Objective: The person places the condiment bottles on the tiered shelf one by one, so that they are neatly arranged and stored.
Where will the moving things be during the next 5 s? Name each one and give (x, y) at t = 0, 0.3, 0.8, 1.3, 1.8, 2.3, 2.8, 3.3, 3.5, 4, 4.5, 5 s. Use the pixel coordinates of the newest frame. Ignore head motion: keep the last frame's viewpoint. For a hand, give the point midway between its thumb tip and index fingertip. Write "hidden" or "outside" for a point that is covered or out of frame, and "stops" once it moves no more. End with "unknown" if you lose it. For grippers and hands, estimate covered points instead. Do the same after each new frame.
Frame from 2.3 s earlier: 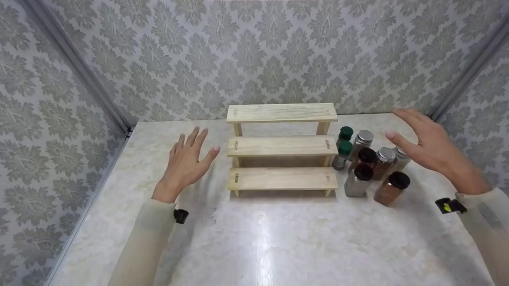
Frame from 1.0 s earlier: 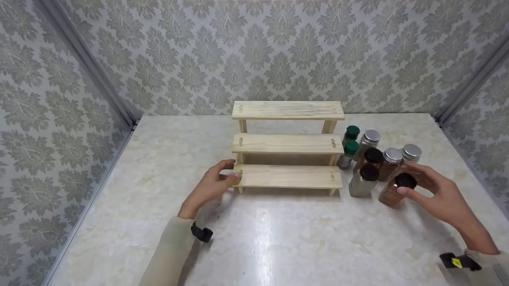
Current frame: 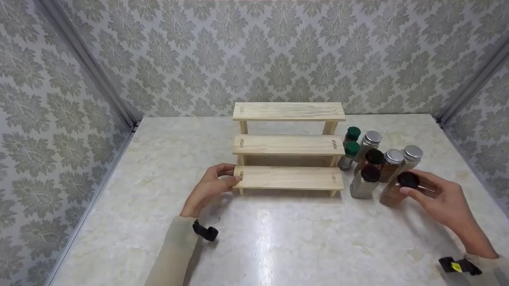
black-lidded jar of orange spice: (398, 190) (404, 182) (408, 166) (390, 149) (355, 126) (318, 110) (284, 96) (263, 91) (257, 92) (254, 94) stops
right hand: (400, 178) (403, 171) (408, 153) (392, 135) (354, 113) (313, 95) (278, 83) (256, 78) (250, 78) (246, 80) (254, 76) (282, 98)

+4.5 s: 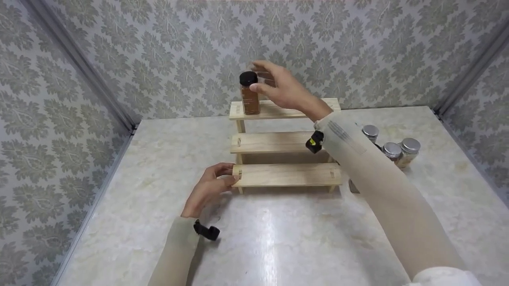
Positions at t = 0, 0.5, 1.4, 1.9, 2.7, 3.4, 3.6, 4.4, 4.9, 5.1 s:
black-lidded jar of grey spice: (354, 187) (354, 187) (354, 187) (354, 187) (363, 176) (363, 176) (365, 173) (363, 136) (332, 113) (319, 105)
right hand: (248, 74) (276, 95) (347, 140) (361, 159) (362, 167) (363, 165) (365, 163) (363, 124) (331, 99) (316, 91)

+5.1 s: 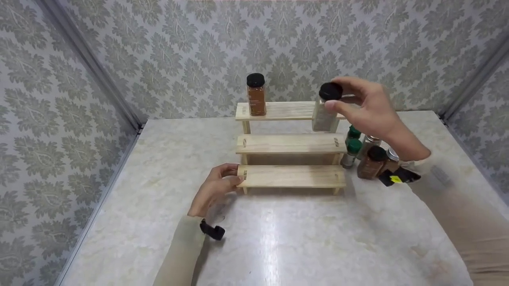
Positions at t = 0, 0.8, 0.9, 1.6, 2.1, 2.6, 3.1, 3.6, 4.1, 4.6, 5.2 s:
black-lidded jar of grey spice: (326, 107) (292, 94) (289, 93) (281, 94) stops
right hand: (322, 94) (286, 80) (283, 79) (274, 80) (276, 78) (306, 91) (355, 107) (396, 122) (405, 141) (406, 148) (408, 149)

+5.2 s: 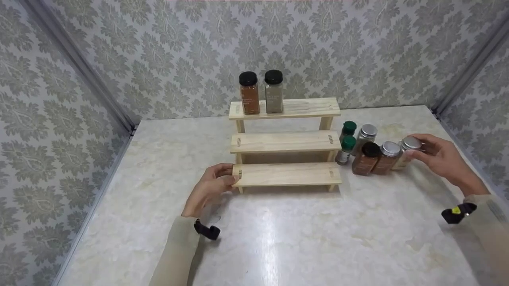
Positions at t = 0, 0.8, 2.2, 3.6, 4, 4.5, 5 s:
silver-lidded jar of pale spice: (406, 153) (422, 123) (339, 90) (304, 90) stops
right hand: (402, 144) (419, 111) (335, 75) (296, 76) (305, 73) (337, 82) (368, 104)

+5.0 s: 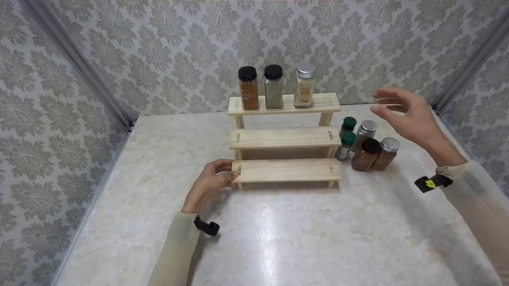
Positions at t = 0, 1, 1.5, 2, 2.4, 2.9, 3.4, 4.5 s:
silver-lidded jar of brown spice: (385, 154) (385, 154) (385, 153) (386, 152) (394, 143) (400, 120) (378, 102) (331, 84)
right hand: (368, 99) (381, 140) (382, 145) (383, 143) (392, 134) (397, 109) (377, 89) (325, 70)

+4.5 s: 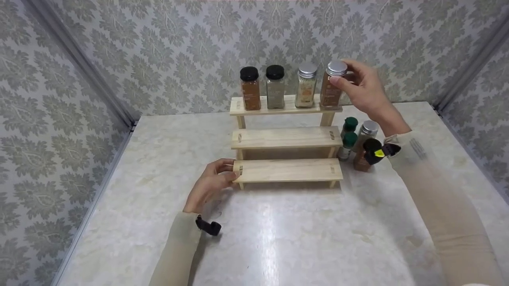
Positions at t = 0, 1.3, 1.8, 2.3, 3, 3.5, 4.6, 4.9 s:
black-lidded jar of dark red spice: (367, 156) (367, 156) (367, 156) (367, 156) (367, 156) (366, 155) (373, 148) (369, 142)
right hand: (327, 70) (331, 67) (362, 85) (373, 112) (370, 140) (366, 145) (372, 137) (369, 130)

